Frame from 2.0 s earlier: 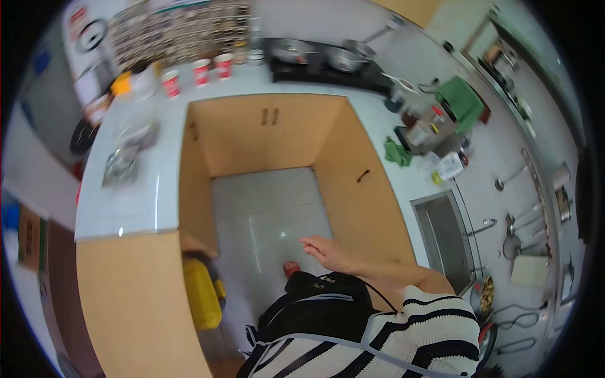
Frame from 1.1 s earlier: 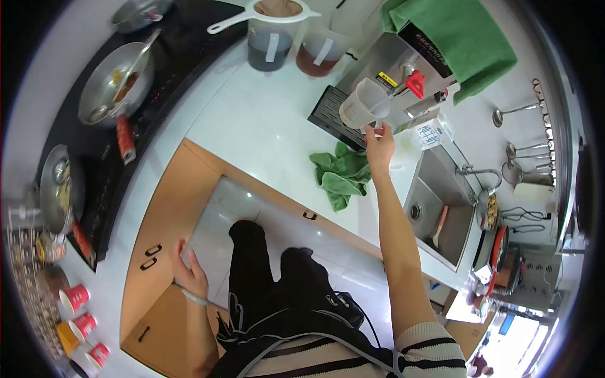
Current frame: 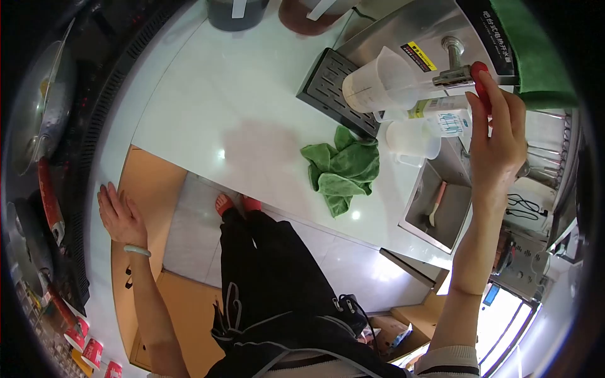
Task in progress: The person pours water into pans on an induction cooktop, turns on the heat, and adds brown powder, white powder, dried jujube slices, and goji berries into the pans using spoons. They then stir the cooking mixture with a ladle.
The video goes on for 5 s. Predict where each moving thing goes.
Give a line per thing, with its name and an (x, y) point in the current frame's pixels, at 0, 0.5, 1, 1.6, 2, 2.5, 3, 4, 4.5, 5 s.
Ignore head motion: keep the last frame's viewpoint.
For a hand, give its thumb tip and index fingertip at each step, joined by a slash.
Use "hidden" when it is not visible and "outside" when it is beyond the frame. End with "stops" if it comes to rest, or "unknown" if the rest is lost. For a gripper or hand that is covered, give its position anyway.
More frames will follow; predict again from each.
crumpled green cloth: (341, 169) (341, 169) (341, 169) (341, 169) (246, 124) (279, 164) (348, 188) stops
left hand: (125, 197)/(109, 182) (125, 197)/(109, 182) (123, 196)/(109, 181) (123, 197)/(109, 181) (123, 196)/(108, 181) (128, 194)/(111, 180) (136, 220)/(114, 207) (58, 305)/(58, 282) (110, 321)/(112, 302) (122, 325)/(124, 308)
right hand: (474, 95)/(482, 77) (474, 93)/(483, 77) (474, 91)/(482, 74) (358, 198)/(376, 166) (229, 173)/(227, 139) (273, 194)/(266, 180) (160, 241)/(129, 229) (87, 270)/(58, 257) (90, 283)/(81, 272) (87, 284)/(66, 279)

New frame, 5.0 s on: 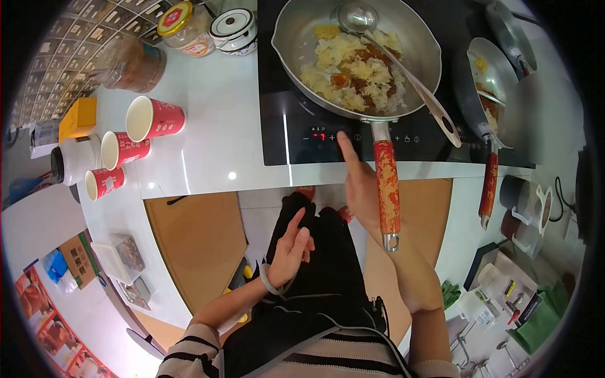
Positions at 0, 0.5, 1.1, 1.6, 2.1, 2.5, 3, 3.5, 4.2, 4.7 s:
clear plastic measuring jug: (494, 278) (494, 278) (494, 278) (494, 278) (488, 280) (473, 283) (490, 79) (455, 65) (429, 20) (538, 266)
left hand: (306, 230)/(303, 211) (321, 238)/(318, 222) (350, 257)/(345, 242) (359, 262)/(353, 247) (347, 260)/(337, 242) (305, 247)/(295, 231) (267, 244)/(258, 231) (257, 242)/(249, 232) (263, 246)/(252, 233) (354, 253)/(355, 240)
right hand: (353, 178)/(342, 136) (360, 198)/(364, 189) (513, 314)/(519, 312) (512, 324)/(515, 319) (484, 300)/(480, 299) (493, 325)/(479, 327) (556, 139)/(542, 163) (500, 83)/(502, 91) (445, 105)/(452, 98) (518, 317)/(514, 312)

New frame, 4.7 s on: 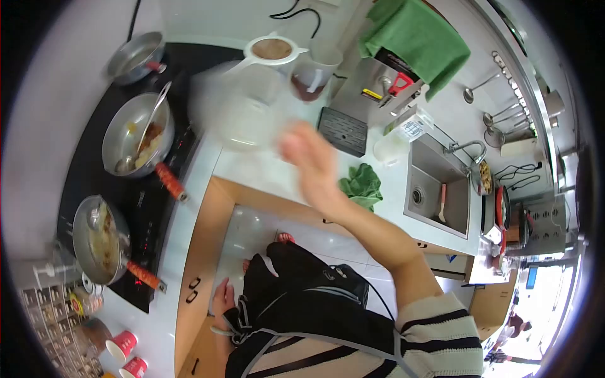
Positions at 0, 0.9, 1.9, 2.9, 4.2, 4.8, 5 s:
clear plastic measuring jug: (241, 106) (367, 134) (365, 140) (363, 138) (360, 131) stops
red tap lever: (401, 84) (395, 96) (398, 101) (397, 102) (396, 100) stops
left hand: (232, 286)/(228, 279) (391, 106)/(396, 101) (387, 106)/(395, 102) (388, 106)/(394, 102) (388, 103)/(395, 100) (388, 101)/(396, 98) (390, 100)/(398, 96)
right hand: (280, 147)/(276, 153) (375, 132)/(369, 139) stops

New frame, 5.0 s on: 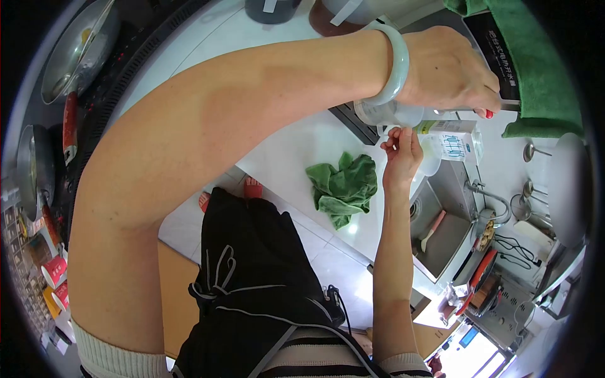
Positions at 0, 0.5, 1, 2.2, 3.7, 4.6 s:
clear plastic measuring jug: (389, 111) (322, 115) (149, 159) hidden (378, 96) (378, 96)
red tap lever: (489, 112) (491, 99) (493, 88) stops
left hand: (469, 104)/(486, 108) (506, 105)/(512, 85) (171, 287)/(173, 268) (75, 254)/(65, 247) (123, 290)/(114, 286) (133, 285)/(126, 282)
right hand: (408, 128)/(396, 135) (403, 134)/(396, 133) (181, 197)/(194, 212) unknown

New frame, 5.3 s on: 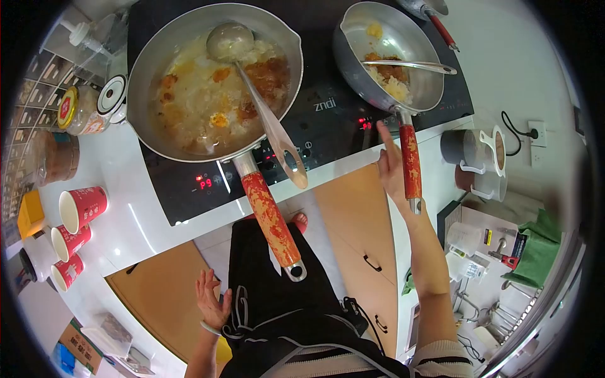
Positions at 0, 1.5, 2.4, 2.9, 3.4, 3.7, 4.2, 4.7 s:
steel ladle with wide handle: (258, 100) (258, 100) (258, 100) (258, 100) (258, 100) (248, 96) (239, 39) (266, 117)
left hand: (228, 290)/(217, 283) (230, 292)/(218, 280) (265, 289)/(262, 273) (276, 291)/(272, 275) (263, 289)/(251, 279) (244, 258)/(264, 233) (276, 228)/(295, 208) (277, 227)/(295, 206)
right hand: (387, 155)/(383, 124) (421, 166)/(414, 139) (500, 267)/(506, 265) (493, 271)/(505, 273) (452, 259)/(456, 245) (287, 193)/(284, 153) (276, 79)/(248, 61) (339, 78)/(322, 82)

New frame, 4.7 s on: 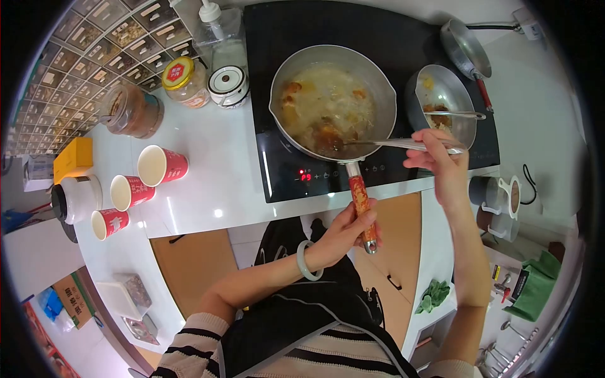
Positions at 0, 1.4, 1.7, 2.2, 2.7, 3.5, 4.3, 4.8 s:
large saucepan with worn orange-red handle: (333, 103) (342, 111) (342, 111) (342, 111) (342, 111) hidden hidden hidden
steel ladle with wide handle: (378, 143) (442, 194) hidden hidden hidden hidden hidden hidden
left hand: (370, 212)/(376, 204) (344, 250)/(343, 242) (354, 264)/(345, 259) (439, 231)/(445, 220) (447, 221)/(451, 208) (446, 221)/(451, 207) unknown
right hand: (427, 135)/(416, 133) (422, 262)/(436, 246) (505, 299)/(513, 298) (502, 291)/(509, 288) stops

